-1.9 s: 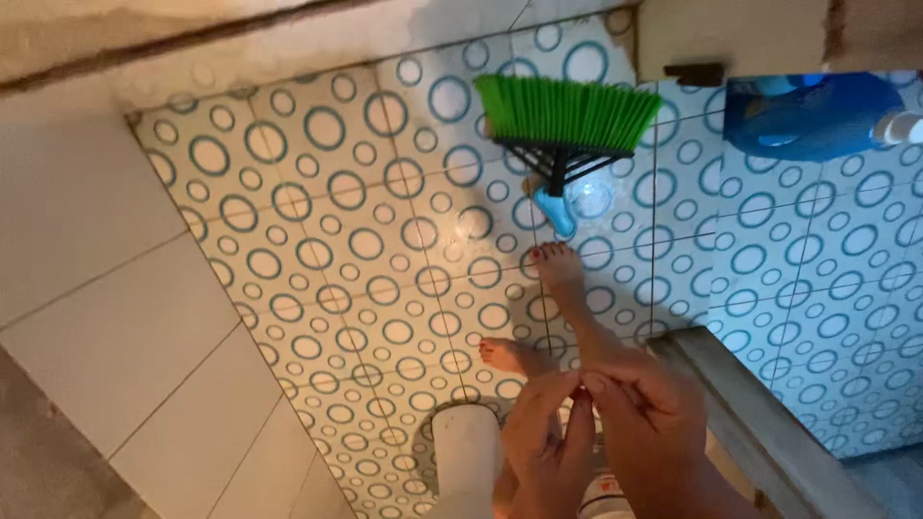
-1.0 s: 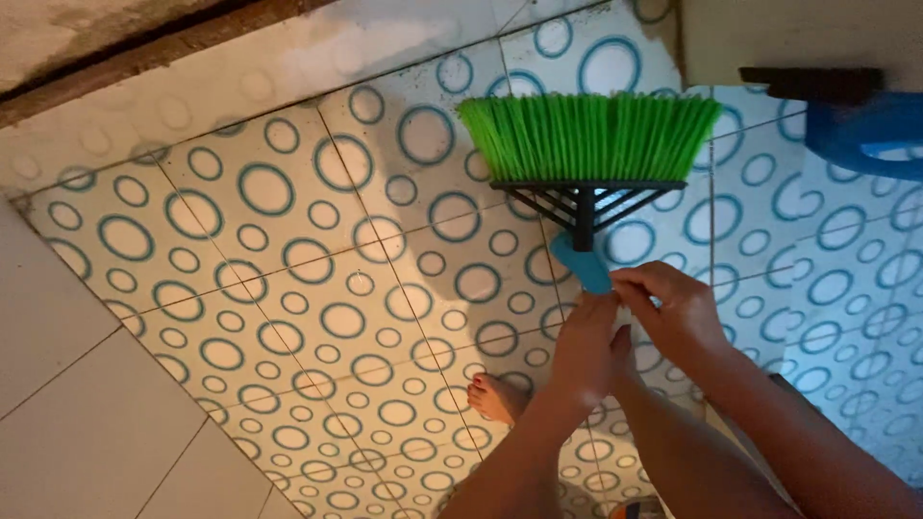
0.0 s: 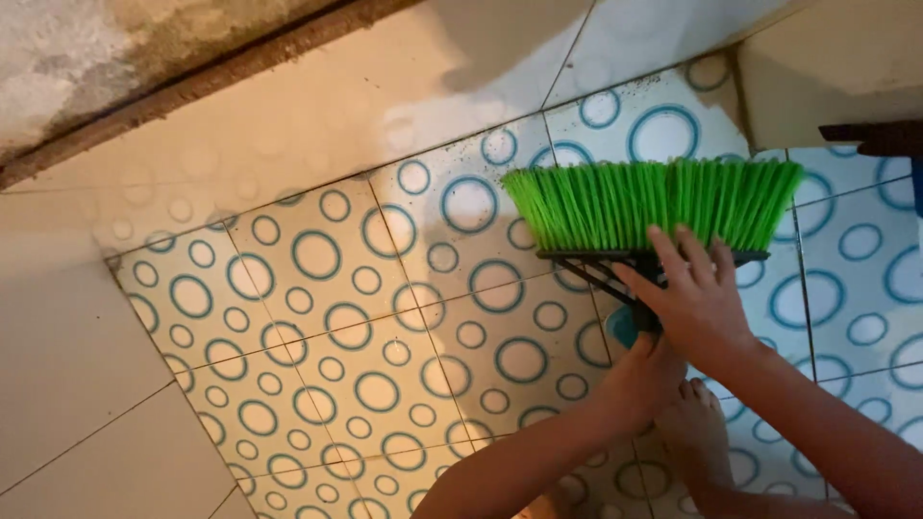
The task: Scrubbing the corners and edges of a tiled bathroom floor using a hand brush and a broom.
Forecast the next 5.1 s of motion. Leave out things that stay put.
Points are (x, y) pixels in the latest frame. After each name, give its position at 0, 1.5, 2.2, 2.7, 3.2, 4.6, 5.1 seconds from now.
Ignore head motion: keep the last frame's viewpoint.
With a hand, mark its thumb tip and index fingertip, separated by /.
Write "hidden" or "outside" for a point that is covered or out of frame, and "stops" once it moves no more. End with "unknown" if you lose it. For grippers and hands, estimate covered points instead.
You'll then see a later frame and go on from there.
green-bristled broom head: (653, 234) (636, 190) (576, 229) (523, 258) (536, 279) (614, 190) (498, 248)
small blue scrub brush: (629, 330) (534, 393) (517, 393) (476, 356) (459, 355) (465, 317) (430, 355)
left hand: (672, 367)/(684, 338) (529, 416)/(519, 381) (518, 419)/(497, 385) (468, 372)/(451, 350) (455, 372)/(432, 351) (470, 341)/(439, 317) (442, 374)/(403, 361)
right hand: (658, 289)/(621, 266) (583, 235)/(602, 190) (571, 288)/(550, 248) (509, 328)/(501, 280) (532, 335)/(527, 286) (629, 252)/(586, 222) (515, 288)/(473, 287)

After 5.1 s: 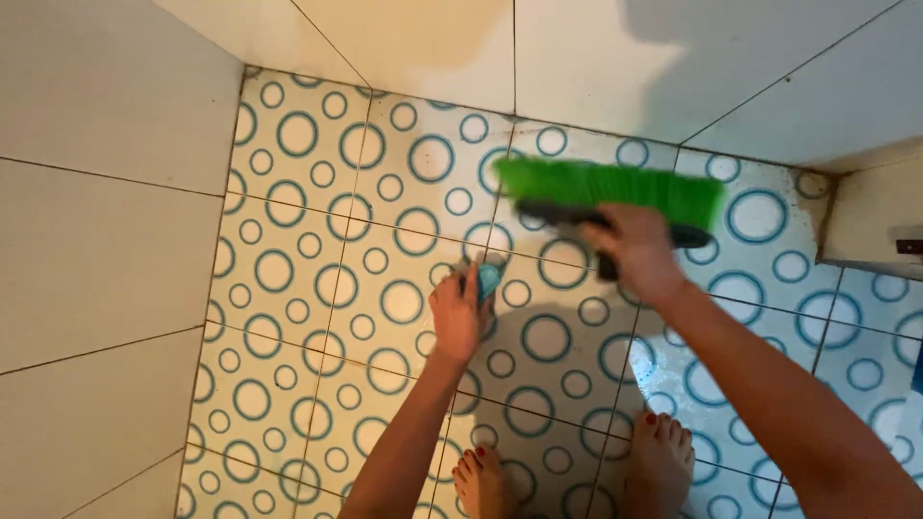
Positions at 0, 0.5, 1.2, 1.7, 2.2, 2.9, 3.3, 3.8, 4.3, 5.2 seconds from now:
green-bristled broom head: (611, 209) (815, 110) (721, 184) (816, 321) (707, 243) (767, 260) (741, 234) (639, 220) (482, 252) (424, 394)
small blue scrub brush: (483, 281) (524, 217) (511, 257) (541, 278) (583, 285) (573, 286) (622, 271) (532, 208) (383, 264) (313, 470)
left hand: (489, 298)/(473, 263) (529, 236)/(512, 197) (517, 274)/(501, 235) (542, 299)/(532, 259) (580, 301)/(583, 263) (568, 307)/(572, 264) (610, 291)/(623, 251) (537, 233)/(526, 191) (401, 277)/(376, 258) (308, 474)/(305, 483)
right hand: (608, 247)/(580, 225) (791, 206)/(769, 148) (727, 215)/(719, 179) (802, 354)/(858, 330) (689, 273)/(702, 236) (731, 291)/(750, 242) (689, 255)/(725, 205) (611, 260)/(618, 212) (476, 300)/(446, 262) (427, 428)/(400, 420)

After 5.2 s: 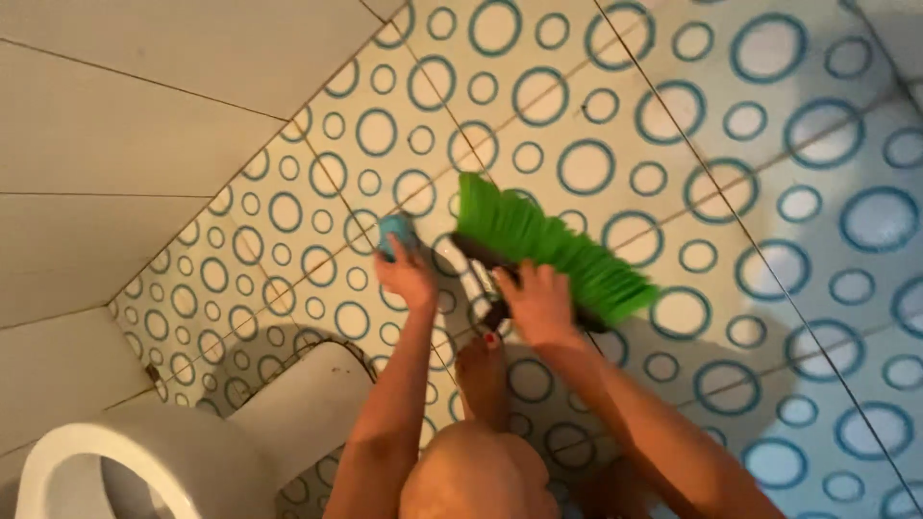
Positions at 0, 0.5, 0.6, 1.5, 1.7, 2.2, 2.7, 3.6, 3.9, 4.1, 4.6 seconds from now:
green-bristled broom head: (542, 265) (740, 175) (713, 181) (473, 232) (497, 189) (517, 186) (659, 64) (664, 104) (804, 193) (681, 93) (661, 146)
small blue scrub brush: (395, 239) (426, 246) (338, 271) (310, 259) (375, 198) (368, 153) (560, 9) (547, 6) (734, 128) (572, 9) (518, 142)
left hand: (391, 239)/(381, 243) (431, 251)/(435, 255) (350, 269)/(340, 271) (311, 258)/(314, 277) (372, 192)/(380, 202) (375, 164)/(374, 176) (556, 43)/(557, 9) (547, 35)/(541, 29) (716, 133)/(724, 112) (570, 35)/(561, 33) (510, 168)/(521, 134)
right hand: (520, 292)/(503, 266) (698, 227)/(720, 194) (664, 230)/(687, 190) (453, 264)/(432, 241) (480, 225)/(456, 200) (497, 230)/(475, 191) (618, 112)/(630, 56) (618, 147)/(629, 99) (729, 220)/(768, 195) (639, 101)/(647, 110) (607, 199)/(626, 138)

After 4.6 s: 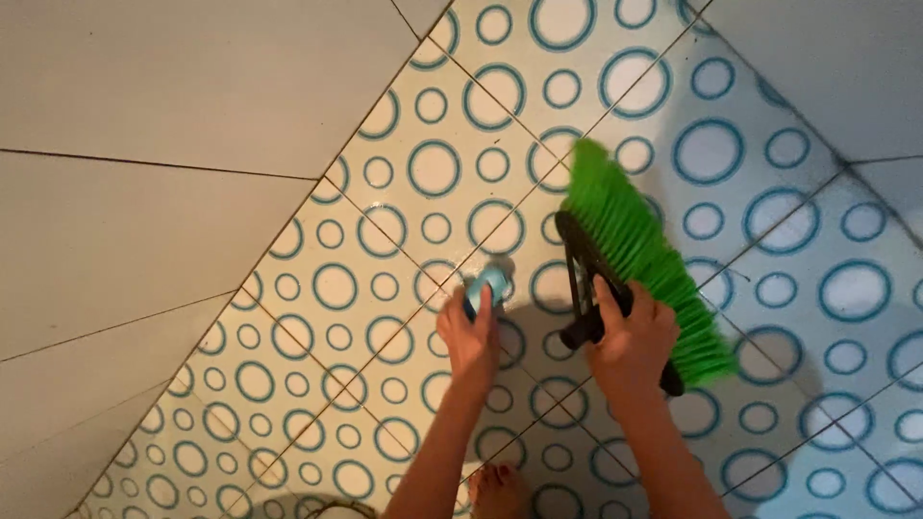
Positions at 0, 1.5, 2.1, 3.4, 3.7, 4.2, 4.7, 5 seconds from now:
green-bristled broom head: (635, 281) (632, 310) (534, 357) (631, 262) (486, 395) (423, 290) (387, 248) (307, 344)
small blue scrub brush: (486, 291) (510, 288) (399, 363) (343, 362) (362, 375) (285, 370) (296, 279) (207, 376)
left hand: (484, 317)/(488, 287) (520, 293)/(511, 308) (412, 363)/(419, 364) (358, 356)/(370, 371) (377, 393)/(355, 374) (288, 372)/(298, 377) (316, 305)/(307, 293) (210, 374)/(216, 386)
right hand: (593, 338)/(597, 280) (592, 319)/(606, 321) (512, 393)/(491, 364) (605, 327)/(591, 272) (469, 444)/(444, 414) (419, 332)/(388, 312) (375, 280)/(365, 257) (307, 386)/(287, 385)

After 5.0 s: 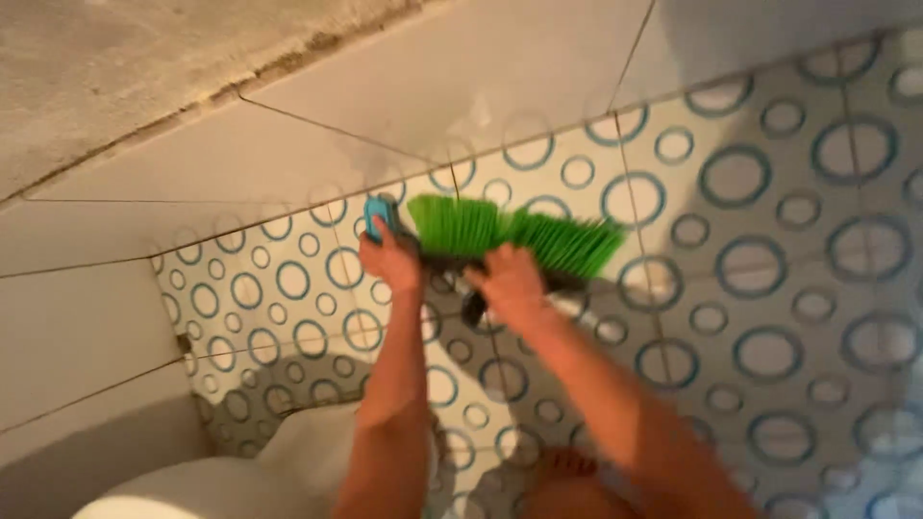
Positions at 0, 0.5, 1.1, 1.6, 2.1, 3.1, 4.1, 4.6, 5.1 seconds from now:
green-bristled broom head: (511, 251) (717, 223) outside outside outside outside outside outside outside
small blue scrub brush: (379, 219) (595, 223) (799, 96) (833, 82) outside outside outside (795, 197) (681, 229)
left hand: (387, 219)/(378, 232) (574, 227)/(559, 234) (786, 135)/(810, 89) (824, 125)/(846, 72) (903, 63)/outside outside outside (806, 234)/(783, 192) (694, 255)/(678, 218)
right hand: (491, 288)/(468, 276) (674, 244)/(704, 249) outside outside outside outside outside outside outside

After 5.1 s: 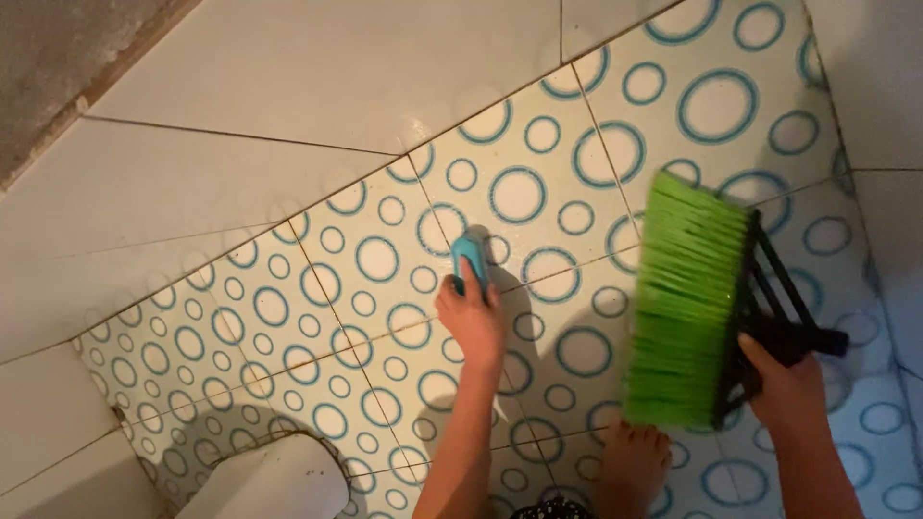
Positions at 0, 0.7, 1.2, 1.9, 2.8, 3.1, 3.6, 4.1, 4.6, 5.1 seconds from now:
green-bristled broom head: (714, 310) (573, 270) (506, 270) (534, 225) (348, 331) (293, 332) (354, 279) (297, 366) (277, 322) (373, 315)
small blue scrub brush: (469, 264) (510, 254) (475, 269) (385, 269) (285, 397) (274, 372) (255, 331) (242, 400) (229, 326) (294, 333)
left hand: (489, 285)/(460, 256) (512, 281)/(499, 241) (490, 284)/(476, 261) (407, 292)/(381, 267) (318, 395)/(283, 391) (330, 386)/(301, 380) (272, 339)/(269, 332) (254, 402)/(238, 404) (239, 332)/(231, 330) (299, 344)/(303, 338)
right hand: (733, 336)/(742, 310) (579, 291)/(607, 279) (545, 318)/(527, 284) (525, 244)/(513, 224) (351, 366)/(330, 354) (293, 358)/(279, 347) (376, 312)/(349, 283) (299, 390)/(285, 382) (289, 341)/(271, 332) (369, 344)/(362, 327)

